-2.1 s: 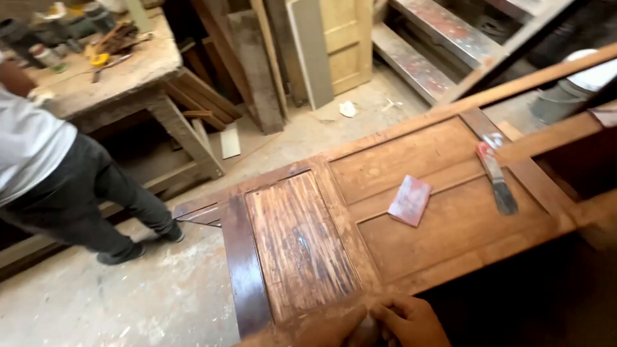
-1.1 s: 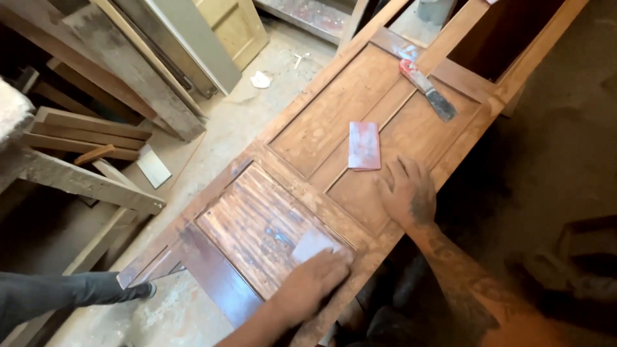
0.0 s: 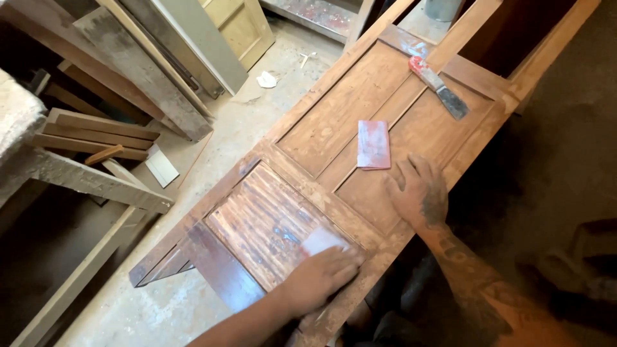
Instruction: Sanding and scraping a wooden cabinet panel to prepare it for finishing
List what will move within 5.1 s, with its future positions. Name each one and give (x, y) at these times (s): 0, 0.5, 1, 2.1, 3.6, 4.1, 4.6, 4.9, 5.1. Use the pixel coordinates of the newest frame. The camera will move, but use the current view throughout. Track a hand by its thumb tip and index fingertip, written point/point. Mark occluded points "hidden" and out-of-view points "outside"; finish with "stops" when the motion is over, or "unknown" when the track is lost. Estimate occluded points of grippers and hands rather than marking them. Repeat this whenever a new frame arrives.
folded pale sandpaper piece: (325, 244) (307, 239) (254, 210) (278, 208) (317, 241) (273, 219) (251, 199) (292, 244) (247, 215)
left hand: (345, 279)/(358, 267) (328, 266)/(343, 249) (282, 215)/(283, 206) (299, 223)/(307, 211) (351, 276)/(353, 268) (306, 223)/(305, 219) (275, 201)/(276, 201) (320, 265)/(324, 258) (275, 216)/(277, 201)

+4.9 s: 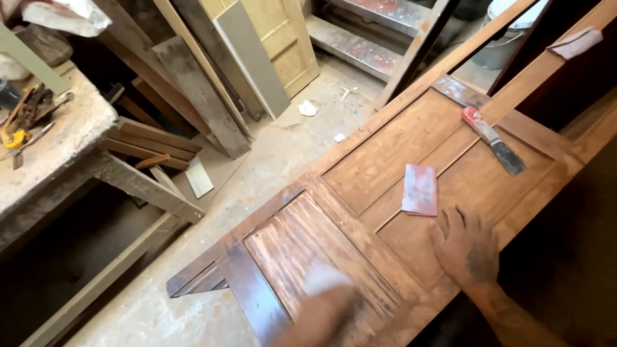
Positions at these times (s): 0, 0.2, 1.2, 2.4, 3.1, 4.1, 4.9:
folded pale sandpaper piece: (326, 280) (286, 242) (330, 311) (337, 312) (288, 263) (336, 272) (344, 279)
left hand: (353, 307)/(357, 299) (313, 248)/(315, 232) (356, 341)/(366, 328) (367, 342)/(376, 326) (315, 276)/(320, 277) (362, 286)/(371, 296) (373, 306)/(382, 295)

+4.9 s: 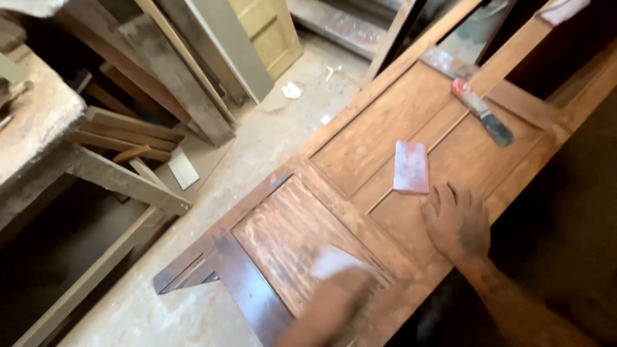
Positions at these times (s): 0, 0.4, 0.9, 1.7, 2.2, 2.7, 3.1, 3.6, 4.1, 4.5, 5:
folded pale sandpaper piece: (336, 265) (331, 268) (270, 231) (281, 218) (271, 207) (296, 306) (314, 305) (336, 276) (332, 246) (334, 254) (304, 234)
left hand: (366, 291)/(375, 278) (361, 295)/(368, 281) (295, 237)/(297, 225) (307, 228)/(307, 220) (300, 203)/(300, 196) (280, 292)/(279, 285) (296, 310)/(292, 291) (272, 324)/(257, 332) (272, 320)/(267, 336) (271, 326)/(266, 341) (270, 328)/(264, 338)
right hand: (427, 205)/(440, 198) (426, 205)/(440, 193) (427, 205)/(439, 191) (421, 204)/(437, 187) (424, 204)/(438, 190) (390, 264)/(388, 244) (350, 318)/(311, 288) (350, 341)/(322, 284) (342, 271)/(314, 248) (328, 295)/(317, 254) (293, 257)/(299, 216)

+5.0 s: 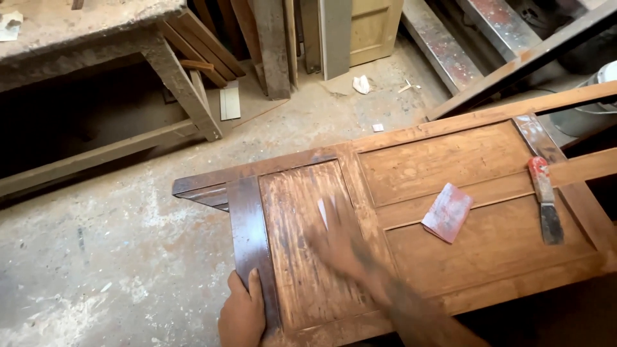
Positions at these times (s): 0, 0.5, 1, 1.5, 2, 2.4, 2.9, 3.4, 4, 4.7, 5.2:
folded pale sandpaper piece: (325, 211) (320, 188) (316, 182) (320, 190) (319, 210) (349, 214) (416, 253) (421, 271) (357, 289) (357, 288) (367, 286)
left hand: (253, 272)/(241, 278) (255, 271)/(242, 277) (254, 272)/(243, 278) (252, 271)/(243, 279) (255, 272)/(246, 280) (256, 270)/(248, 281) (302, 295)/(302, 291) (328, 336)/(333, 325) (243, 306)/(238, 325) (237, 304)/(237, 333) (240, 306)/(237, 326)
right hand: (307, 225)/(327, 194) (295, 205)/(320, 172) (298, 206)/(316, 164) (294, 219)/(310, 179) (296, 247)/(310, 205) (345, 212)/(338, 210) (424, 255)/(424, 244) (439, 280)/(418, 267) (354, 296)/(355, 281) (356, 294)/(365, 289) (374, 294)/(370, 277)

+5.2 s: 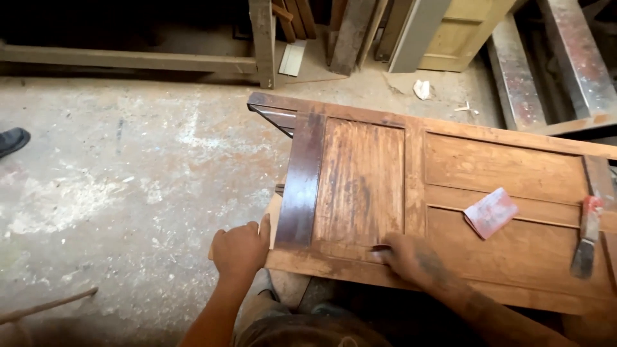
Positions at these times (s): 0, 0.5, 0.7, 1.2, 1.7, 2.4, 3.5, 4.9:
folded pale sandpaper piece: (380, 254) (354, 245) (358, 244) (381, 250) (352, 247) (378, 252) (338, 242) (320, 215)
right hand: (383, 262)/(385, 247) (351, 252)/(353, 244) (357, 250)/(361, 231) (374, 262)/(383, 246) (347, 259)/(352, 240) (372, 264)/(380, 245) (334, 250)/(339, 241) (315, 219)/(322, 221)

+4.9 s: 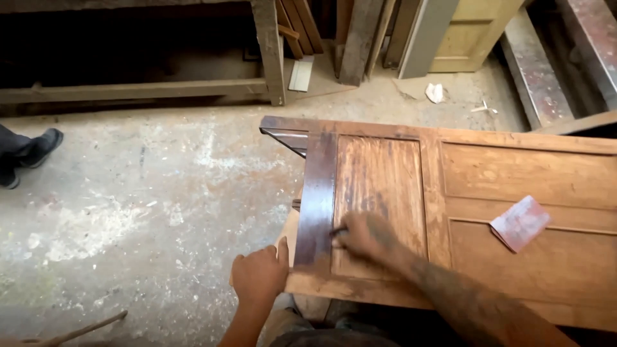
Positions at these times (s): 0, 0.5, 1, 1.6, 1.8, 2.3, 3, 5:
folded pale sandpaper piece: (338, 234) (343, 248) (345, 253) (345, 226) (343, 259) hidden hidden hidden
left hand: (284, 245)/(271, 265) (284, 243)/(276, 269) (283, 240)/(273, 266) (354, 239)/(336, 213) (395, 240)/(385, 232) (395, 216)/(385, 192) (387, 193)/(378, 171) (304, 125)/(292, 104)
right hand: (334, 239)/(341, 241) (348, 251)/(347, 248) (338, 253)/(335, 250) (402, 291)/(401, 269) (555, 257)/(563, 257) (559, 255)/(579, 245) (551, 260)/(576, 248) unknown

